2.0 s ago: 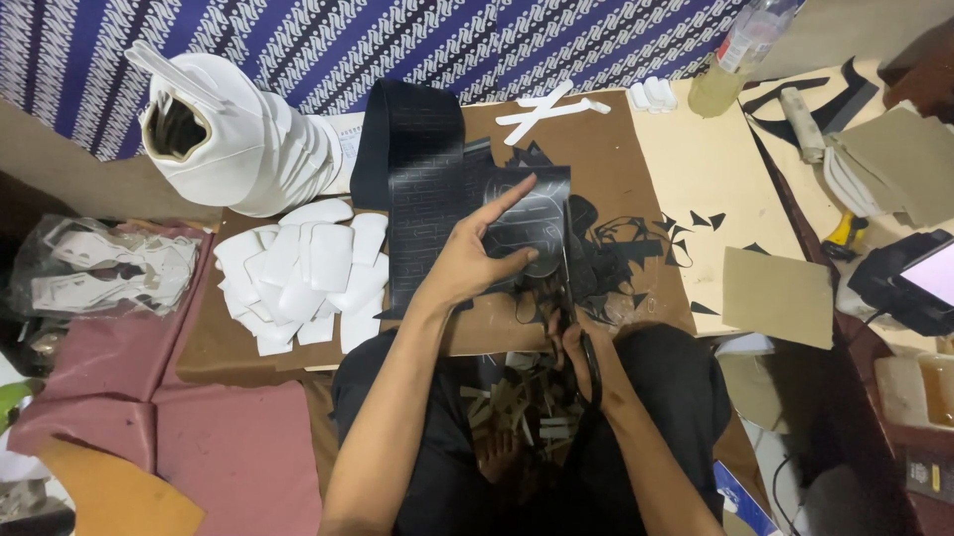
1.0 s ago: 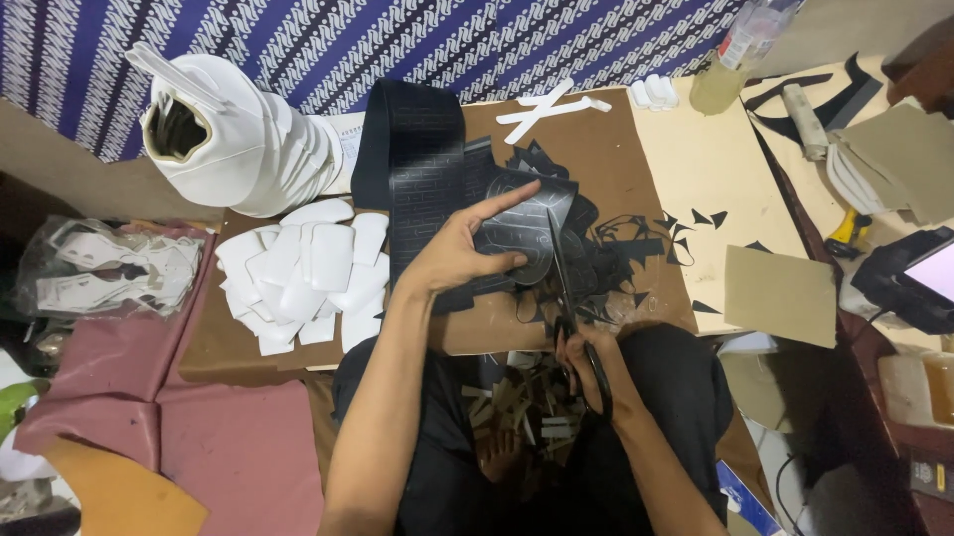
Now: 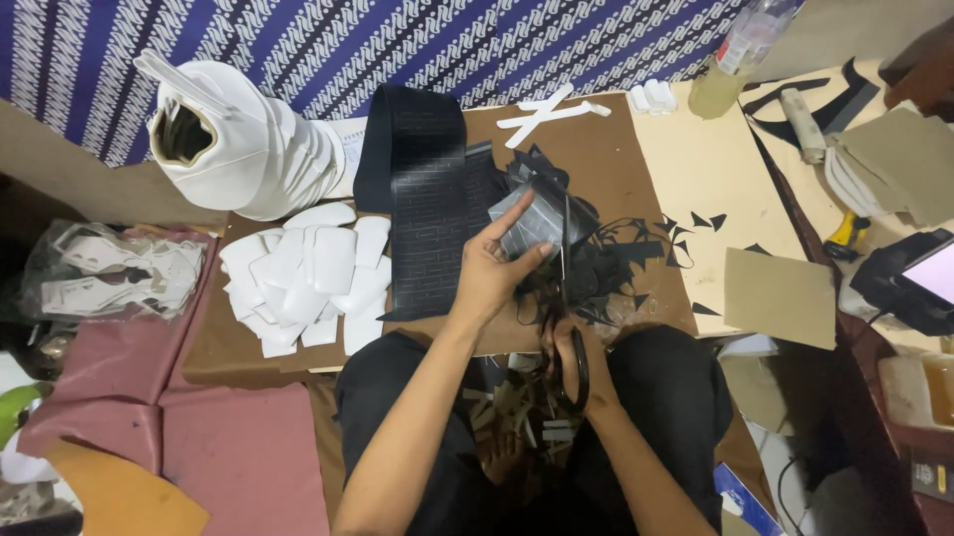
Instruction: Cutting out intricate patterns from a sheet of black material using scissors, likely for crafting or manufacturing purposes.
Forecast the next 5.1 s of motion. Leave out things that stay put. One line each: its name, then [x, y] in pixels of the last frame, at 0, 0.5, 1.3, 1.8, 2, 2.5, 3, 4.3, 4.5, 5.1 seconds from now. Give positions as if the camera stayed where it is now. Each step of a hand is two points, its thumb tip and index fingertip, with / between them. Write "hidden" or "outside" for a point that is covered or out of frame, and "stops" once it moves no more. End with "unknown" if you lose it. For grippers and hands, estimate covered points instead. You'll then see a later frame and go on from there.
large black-handled scissors: [566, 304] [563, 306] [560, 306] [563, 306] [564, 306] [568, 303] [602, 277] [532, 306] [531, 302] [538, 301]
black strip with traced patterns: [543, 220] [546, 223] [553, 235] [563, 241] [566, 241] [574, 243] [639, 272] stops
small black cut-out piece: hidden hidden hidden hidden hidden hidden [530, 234] [482, 220] [488, 222] [494, 222]
left hand: [555, 250]/[530, 192] [540, 256]/[529, 184] [539, 269]/[539, 180] [542, 275]/[550, 187] [543, 277]/[551, 187] [546, 276]/[553, 186] [549, 262]/[552, 198] [501, 238]/[486, 209] [505, 245]/[489, 215] [509, 247]/[495, 217]
right hand: [552, 323]/[538, 342] [559, 338]/[553, 354] [556, 333]/[552, 369] [547, 336]/[542, 354] [551, 337]/[544, 355] [556, 331]/[556, 367] [585, 287]/[573, 321] [531, 319]/[525, 344] [534, 318]/[522, 334] [544, 321]/[525, 319]

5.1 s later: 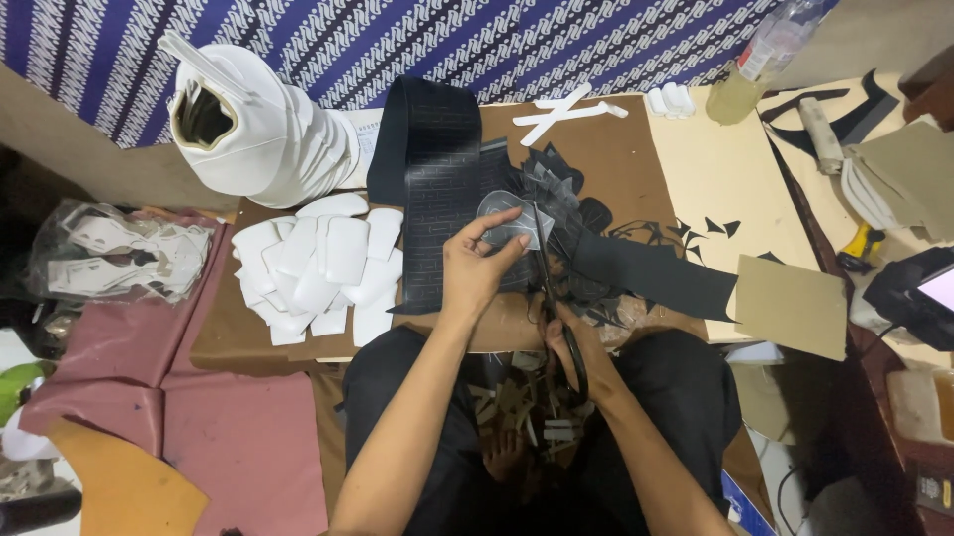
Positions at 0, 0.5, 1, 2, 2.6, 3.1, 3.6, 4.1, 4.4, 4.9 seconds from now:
large black-handled scissors: [552, 301] [554, 301] [556, 304] [561, 306] [563, 306] [566, 310] [566, 309] [569, 306] [577, 294] [655, 280]
small black cut-out piece: [514, 220] [518, 221] [527, 225] [525, 231] [543, 249] [552, 252] [546, 255] [541, 252] [538, 244] hidden
left hand: [528, 246]/[515, 215] [526, 245]/[515, 209] [533, 257]/[524, 206] [526, 231]/[515, 189] [535, 238]/[541, 248] [542, 241]/[547, 250] [540, 239]/[545, 249] [532, 238]/[539, 245] [526, 232]/[535, 242] [573, 227]/[557, 219]
right hand: [558, 322]/[538, 318] [553, 337]/[545, 346] [557, 321]/[545, 350] [564, 319]/[549, 347] [572, 315]/[546, 343] [565, 316]/[555, 343] [570, 321]/[560, 350] [560, 328]/[561, 352] [571, 321]/[559, 336] [675, 279]/[624, 316]

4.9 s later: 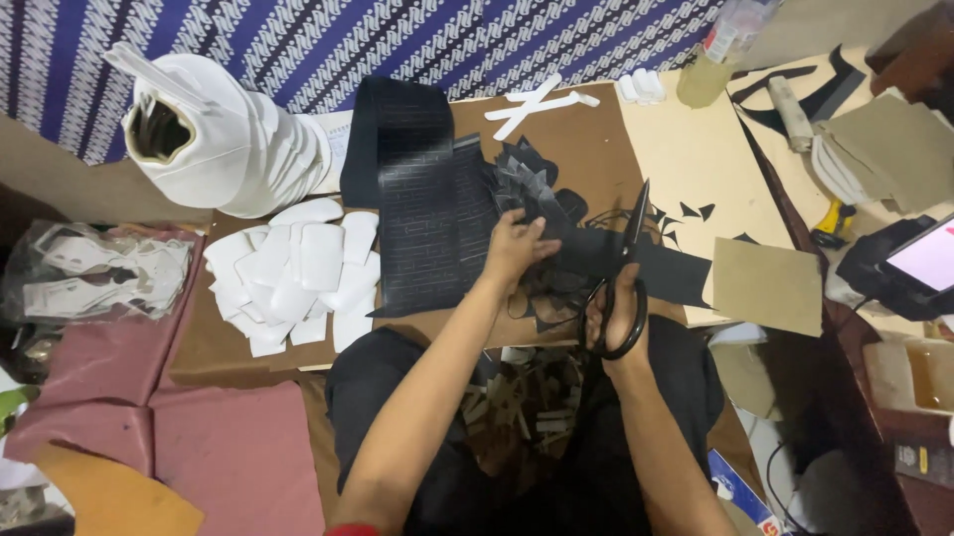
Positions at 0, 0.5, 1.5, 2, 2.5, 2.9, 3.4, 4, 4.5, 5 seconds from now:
large black-handled scissors: [625, 268] [646, 267] [703, 283] [668, 256] [754, 230] [755, 234] [608, 322] [594, 321] stops
black strip with traced patterns: [619, 262] [628, 261] [623, 258] [560, 163] [613, 205] [614, 227] [569, 192] [575, 231] [582, 233] [584, 233]
left hand: [543, 219]/[529, 212] [582, 266]/[549, 250] [636, 264]/[632, 253] [531, 171]/[521, 171] [486, 202]/[532, 186] [571, 230]/[524, 142] [580, 220]/[581, 166] [583, 261]/[578, 197] [589, 265]/[587, 199] [589, 262]/[587, 199]
right hand: [643, 266]/[598, 306] [662, 266]/[611, 299] [720, 290]/[657, 298] [631, 249]/[602, 283] [675, 210]/[715, 216] [695, 224]/[716, 234] [583, 301]/[571, 319] [592, 334]/[577, 357] [600, 339]/[578, 357] [595, 342]/[575, 362]

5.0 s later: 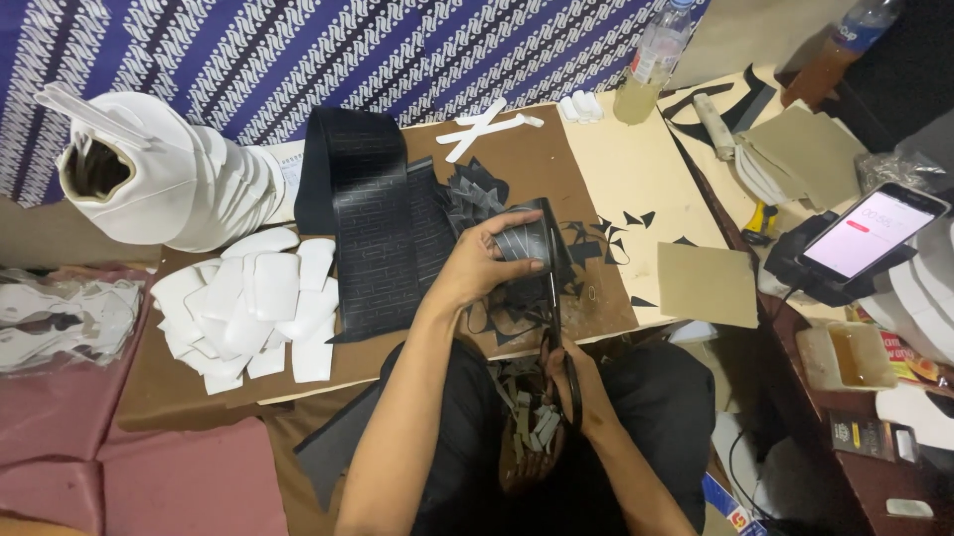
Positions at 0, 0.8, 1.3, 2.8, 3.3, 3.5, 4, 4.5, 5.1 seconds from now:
large black-handled scissors: [559, 328] [558, 330] [559, 327] [564, 324] [567, 320] [571, 315] [577, 304] stops
black strip with traced patterns: [531, 241] [532, 241] [536, 240] [538, 249] [545, 251] [558, 245] [563, 256] [550, 256] [547, 257]
left hand: [542, 269]/[536, 210] [544, 270]/[538, 210] [545, 271]/[538, 209] [552, 272]/[547, 214] [545, 219]/[525, 214] [549, 213]/[551, 241] [567, 227]/[556, 257] [562, 232]/[552, 250] [559, 228]/[556, 233]
right hand: [555, 346]/[539, 368] [550, 348]/[545, 377] [548, 344]/[549, 380] [560, 341]/[553, 379] [561, 334]/[553, 368] [565, 328]/[558, 364] [571, 312]/[555, 332] [590, 314]/[553, 352] [585, 313]/[554, 353]

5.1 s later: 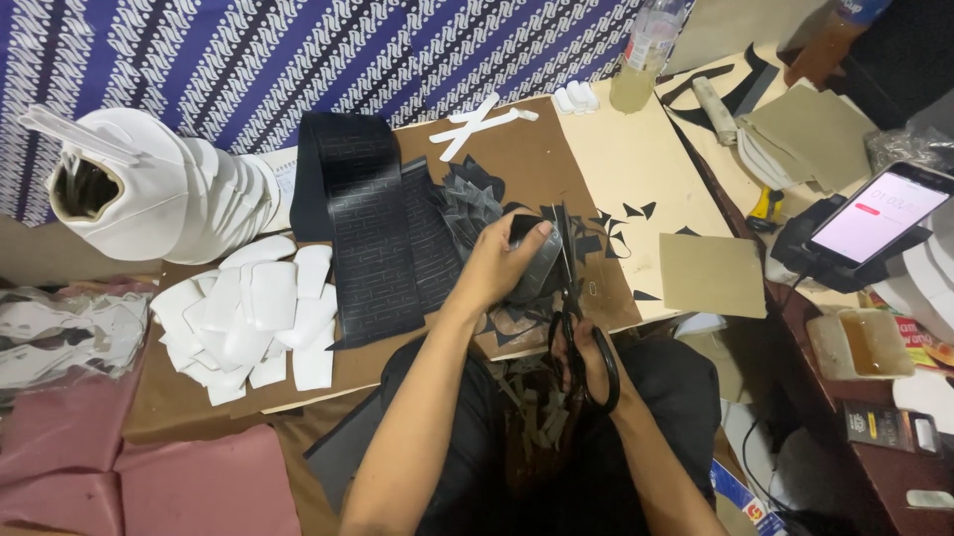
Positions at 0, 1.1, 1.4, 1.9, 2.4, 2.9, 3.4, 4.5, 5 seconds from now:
black strip with traced patterns: [540, 256] [542, 244] [533, 227] [539, 235] [534, 236] [533, 235] [531, 237] [535, 243] [542, 236]
left hand: [550, 226]/[548, 231] [531, 200]/[529, 214] [554, 220]/[542, 211] [550, 230]/[538, 221] [555, 233]/[543, 221] [555, 230]/[544, 225] [548, 230]/[535, 227] [551, 236]/[536, 231] [542, 228]/[499, 183]
right hand: [583, 311]/[554, 351] [589, 318]/[565, 357] [559, 319]/[549, 349] [566, 308]/[556, 329] [571, 311]/[567, 343] [565, 318]/[561, 351] [561, 327]/[565, 364] [565, 324]/[568, 363] [574, 312]/[567, 345]

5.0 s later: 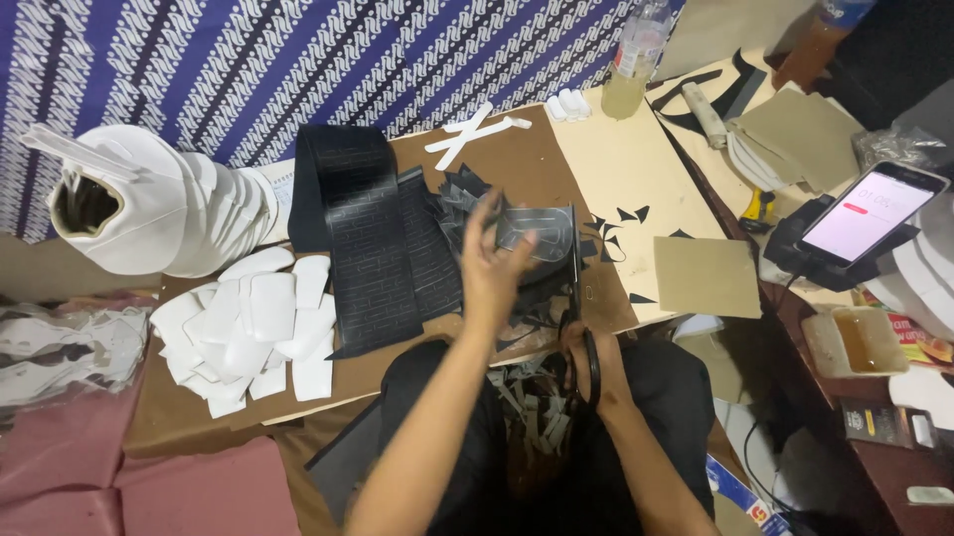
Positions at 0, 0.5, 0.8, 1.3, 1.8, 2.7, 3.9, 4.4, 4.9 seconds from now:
left hand: [536, 233]/[492, 190] [538, 237]/[537, 220] [549, 226]/[534, 198] [551, 239]/[537, 205] [553, 236]/[542, 204] [543, 222]/[533, 200] [539, 220]/[526, 187] [539, 222]/[526, 179] [540, 223]/[524, 174]
right hand: [571, 316]/[565, 348] [564, 315]/[560, 346] [561, 310]/[556, 330] [574, 291]/[561, 321] [577, 304]/[569, 334] [571, 312]/[568, 345] [565, 324]/[566, 352] [561, 321]/[563, 360] [557, 325]/[560, 363]

